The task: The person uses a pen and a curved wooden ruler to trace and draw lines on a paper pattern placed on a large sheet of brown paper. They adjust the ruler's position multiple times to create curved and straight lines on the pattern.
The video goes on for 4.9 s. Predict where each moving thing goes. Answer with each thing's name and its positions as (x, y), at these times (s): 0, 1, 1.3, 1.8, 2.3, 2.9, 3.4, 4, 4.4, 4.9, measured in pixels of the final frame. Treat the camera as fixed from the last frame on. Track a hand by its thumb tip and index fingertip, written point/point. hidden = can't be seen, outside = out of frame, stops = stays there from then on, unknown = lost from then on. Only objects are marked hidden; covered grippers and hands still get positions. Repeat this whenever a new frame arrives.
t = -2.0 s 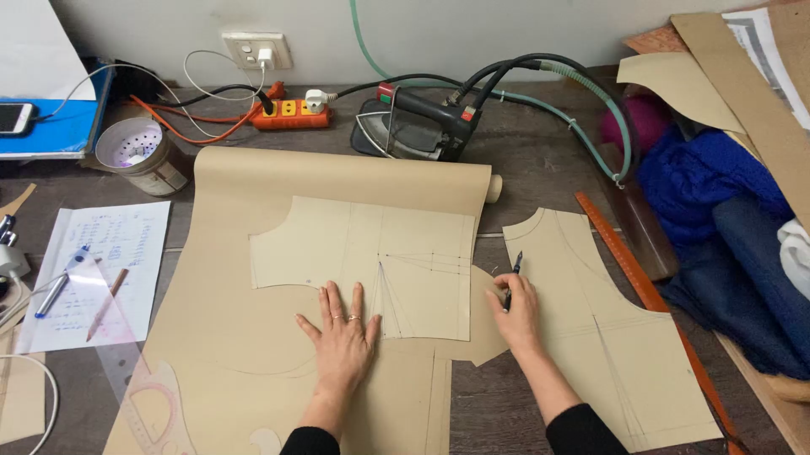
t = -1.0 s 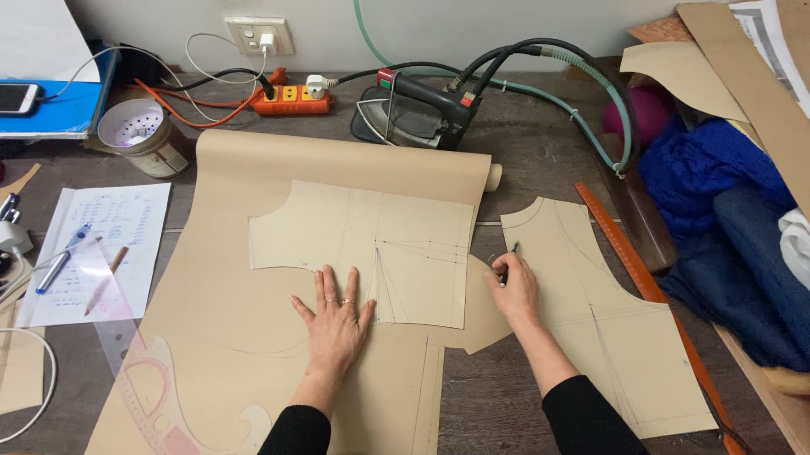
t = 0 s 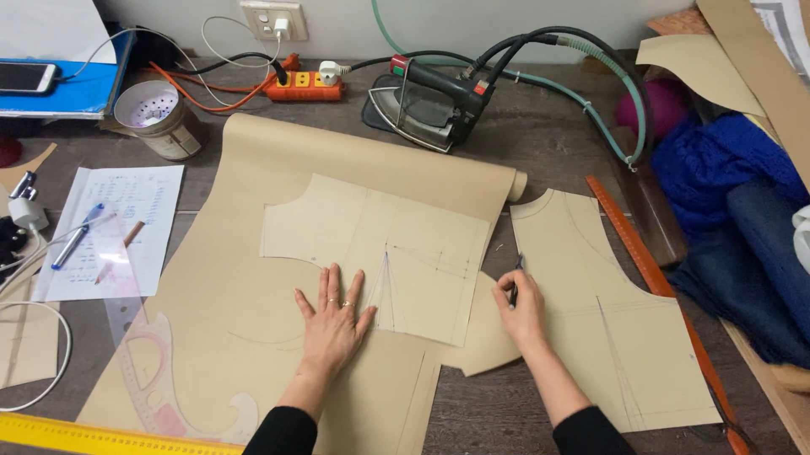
black pen: (516, 282) (615, 285) (647, 229) (655, 205) (660, 199) (689, 183) (730, 296) (627, 276) (544, 260) (442, 240)
dark wooden bar: (652, 212) (652, 212) (652, 212) (652, 212) (640, 210) (654, 201) (672, 272) (377, 257) (361, 264) (380, 273)
left hand: (375, 308)/(362, 274) (366, 331)/(356, 291) stops
right hand: (495, 291)/(501, 286) (618, 304)/(632, 258) (654, 239)/(651, 222) (635, 218)/(683, 208) (634, 214)/(662, 202) (647, 198)/(646, 204) (684, 293)/(713, 302) (410, 301)/(424, 277) (396, 298)/(404, 270) (445, 248)/(435, 247)

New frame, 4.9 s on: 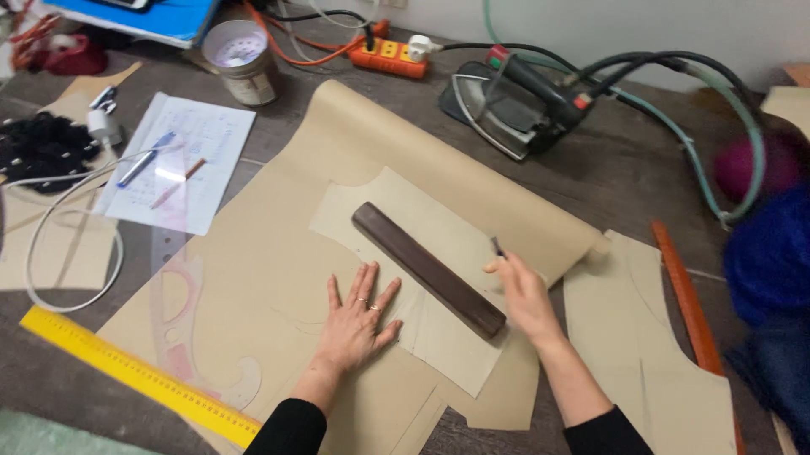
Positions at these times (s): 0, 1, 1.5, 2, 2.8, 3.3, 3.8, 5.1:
black pen: (500, 253) (546, 370) (510, 326) (514, 325) (514, 318) stops
left hand: (401, 324)/(400, 282) (399, 322)/(397, 281) (396, 329)/(397, 288) (396, 328)/(397, 287) (423, 354)/(413, 323) (421, 352)/(413, 322) (417, 352)/(412, 324) (428, 357)/(413, 325)
right hand: (502, 262)/(489, 258) (533, 349)/(521, 336) (472, 343)/(491, 303) (476, 340)/(493, 301) (479, 333)/(493, 297) stops

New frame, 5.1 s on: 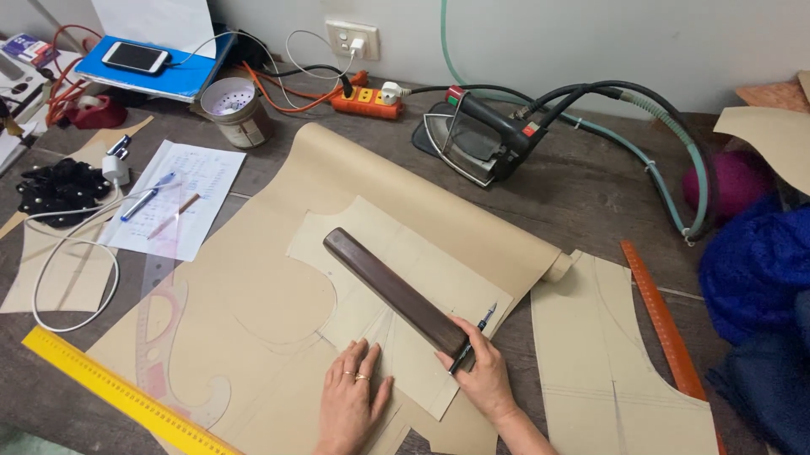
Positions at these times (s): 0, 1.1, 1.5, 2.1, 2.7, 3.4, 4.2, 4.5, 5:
black pen: (473, 337) (472, 338) (473, 338) (472, 339) (473, 338) (473, 338) (472, 337) (472, 337) (537, 310)
right hand: (440, 353)/(451, 318) (439, 354)/(451, 318) (440, 354)/(451, 318) (438, 354)/(451, 318) (439, 354)/(450, 318) (439, 355)/(452, 319) (440, 353)/(451, 317) (439, 353)/(451, 317) (541, 300)/(513, 291)

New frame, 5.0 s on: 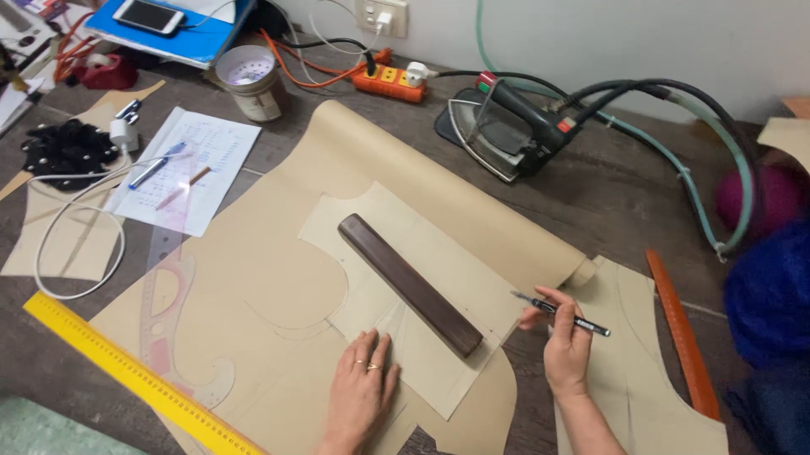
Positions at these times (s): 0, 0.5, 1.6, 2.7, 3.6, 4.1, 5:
black pen: (562, 313) (373, 277) (322, 291) (389, 258) (419, 272) stops
left hand: (398, 364)/(386, 335) (389, 346)/(374, 314) (388, 355)/(388, 323) (390, 348)/(378, 294) (347, 325)/(327, 314) (340, 318)/(335, 324) (340, 311)/(334, 320)
right hand: (568, 304)/(536, 292) (360, 289)/(358, 284) (312, 300)/(324, 305) (379, 270)/(370, 256) (398, 312)/(406, 266) (400, 310)/(406, 267) (403, 301)/(409, 261)

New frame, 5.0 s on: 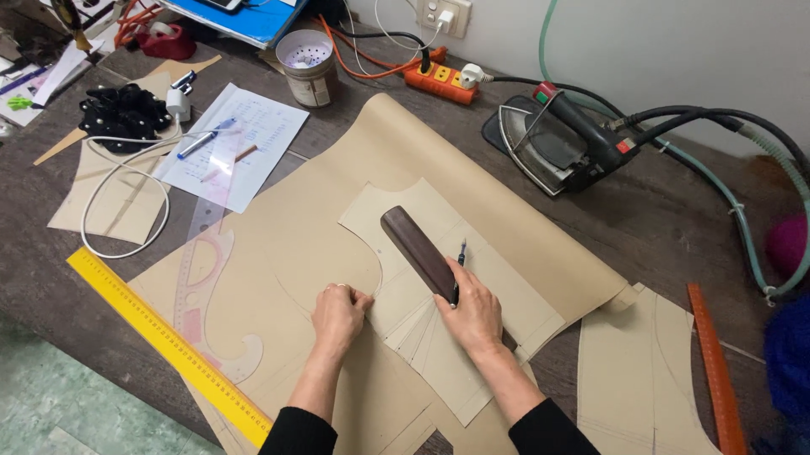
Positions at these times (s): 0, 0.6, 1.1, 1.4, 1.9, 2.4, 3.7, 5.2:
black pen: (458, 269) (459, 270) (459, 270) (460, 268) (462, 268) (463, 266) (367, 276) (371, 271)
dark wooden bar: (439, 273) (443, 274) (442, 274) (444, 272) (444, 274) (442, 275) (375, 261) (375, 261)
left hand: (372, 301)/(364, 309) (382, 307)/(372, 309) (385, 305)/(375, 309) (384, 305)/(377, 310) (386, 304)/(377, 309) (435, 341)/(414, 304) (447, 359)/(416, 305) (447, 359)/(415, 307)
right hand: (437, 299)/(448, 260) (439, 300)/(448, 259) (440, 300)/(448, 260) (442, 298)/(449, 258) (442, 299)/(450, 259) (436, 290)/(451, 257) (357, 285)/(360, 288) (364, 283)/(368, 285)

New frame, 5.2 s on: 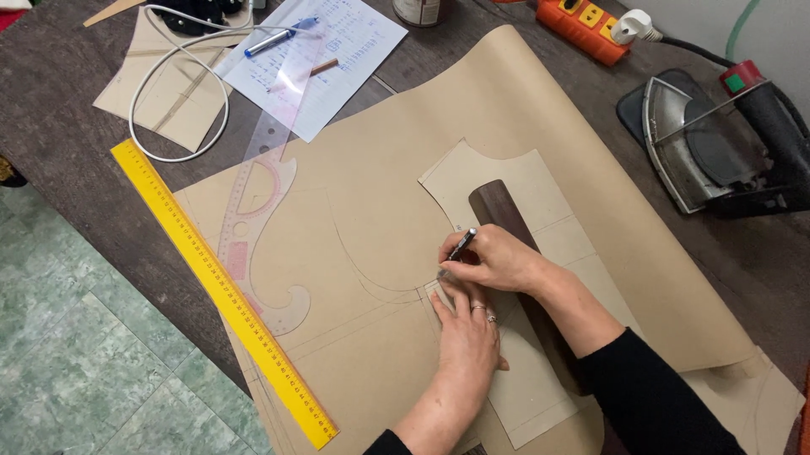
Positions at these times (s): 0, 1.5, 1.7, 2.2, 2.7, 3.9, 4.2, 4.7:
black pen: (457, 252) (454, 203) (452, 197) (438, 176) (431, 164) (518, 232) (521, 230) (536, 219)
left hand: (505, 361)/(482, 295) (502, 360)/(479, 277) (503, 360)/(480, 277) (498, 347)/(477, 277) (502, 356)/(478, 275) (451, 252)/(452, 228) (460, 262)/(462, 184) (463, 212)/(464, 174)
right hand: (446, 265)/(448, 267) (450, 216)/(449, 217) (448, 210)/(446, 211) (434, 186)/(429, 187) (421, 174)/(420, 175) (508, 233)/(494, 216) (513, 230)/(493, 216) (523, 215)/(507, 198)

